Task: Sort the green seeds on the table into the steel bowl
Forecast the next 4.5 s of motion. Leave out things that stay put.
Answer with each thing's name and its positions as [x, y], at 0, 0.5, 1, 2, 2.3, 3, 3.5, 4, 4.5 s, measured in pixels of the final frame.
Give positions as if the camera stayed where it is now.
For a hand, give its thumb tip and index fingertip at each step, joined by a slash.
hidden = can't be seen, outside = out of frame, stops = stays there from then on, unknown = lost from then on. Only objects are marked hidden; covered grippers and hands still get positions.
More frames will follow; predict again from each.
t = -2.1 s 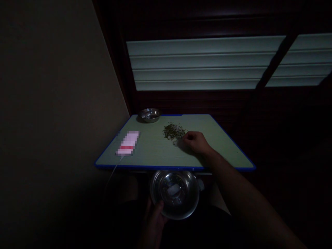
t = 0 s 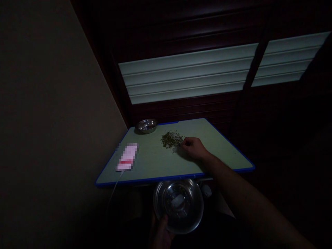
clear plastic scraper: [177, 147] [177, 148] [175, 149] [172, 153] [171, 158] [170, 166] [173, 170] [174, 170] [179, 141]
right hand: [182, 146]/[182, 148] [181, 147]/[181, 148] [180, 147]/[180, 148] [176, 152]/[174, 151] [175, 157]/[173, 154] [172, 166]/[170, 161] [174, 169]/[171, 166] [174, 170]/[172, 166] [184, 141]/[183, 141]

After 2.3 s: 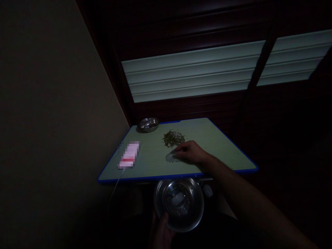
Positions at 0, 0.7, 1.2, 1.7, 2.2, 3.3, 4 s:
clear plastic scraper: [172, 157] [171, 165] [174, 169] [175, 169] [180, 141] [162, 157] [177, 141]
right hand: [176, 156]/[174, 153] [173, 164]/[171, 160] [174, 168]/[172, 164] [175, 169]/[173, 165] [185, 141]/[184, 140] [166, 156]/[167, 155] [184, 143]/[183, 142]

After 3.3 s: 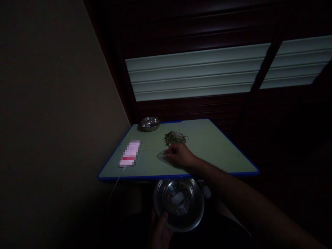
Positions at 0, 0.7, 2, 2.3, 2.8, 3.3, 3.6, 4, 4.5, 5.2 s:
clear plastic scraper: [163, 156] [178, 141] [182, 141] [182, 141] [182, 142] [181, 145] [178, 148] [181, 147] [181, 147] [177, 155]
right hand: [167, 156]/[168, 155] [185, 143]/[184, 142] [188, 142]/[187, 143] [188, 143]/[187, 144] [188, 143]/[187, 144] [186, 146]/[186, 147] [182, 148]/[185, 150] [185, 147]/[186, 147] [185, 147]/[186, 149] [179, 155]/[181, 154]

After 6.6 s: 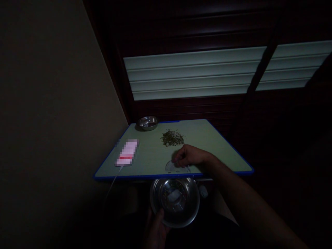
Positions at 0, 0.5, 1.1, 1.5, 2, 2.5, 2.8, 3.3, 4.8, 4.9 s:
clear plastic scraper: [175, 167] [176, 169] [172, 160] [179, 142] [179, 141] [179, 142] [179, 142] [179, 142] [175, 145] [175, 144]
right hand: [177, 167]/[174, 165] [178, 169]/[173, 166] [176, 158]/[176, 158] [184, 143]/[184, 145] [184, 143]/[184, 144] [183, 143]/[183, 145] [182, 144]/[182, 146] [182, 143]/[182, 145] [179, 145]/[178, 146] [178, 145]/[178, 146]

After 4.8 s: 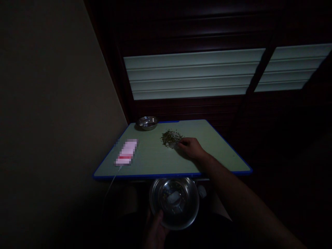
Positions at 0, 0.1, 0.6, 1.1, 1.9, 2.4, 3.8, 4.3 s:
clear plastic scraper: [175, 145] [175, 144] [173, 145] [171, 144] [170, 149] [170, 153] [173, 168] [174, 170]
right hand: [179, 145]/[178, 146] [178, 145]/[177, 146] [176, 144]/[175, 145] [175, 144]/[174, 145] [175, 148]/[174, 148] [174, 152]/[174, 153] [171, 168]/[172, 163] [173, 168]/[172, 162]

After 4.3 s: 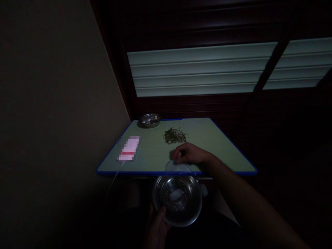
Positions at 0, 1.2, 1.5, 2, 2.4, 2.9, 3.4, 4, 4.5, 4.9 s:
clear plastic scraper: [176, 167] [181, 140] [181, 140] [180, 141] stops
right hand: [176, 166]/[174, 160] [184, 142]/[183, 143] [184, 142]/[183, 143] [183, 142]/[183, 143] [184, 143]/[183, 144] stops

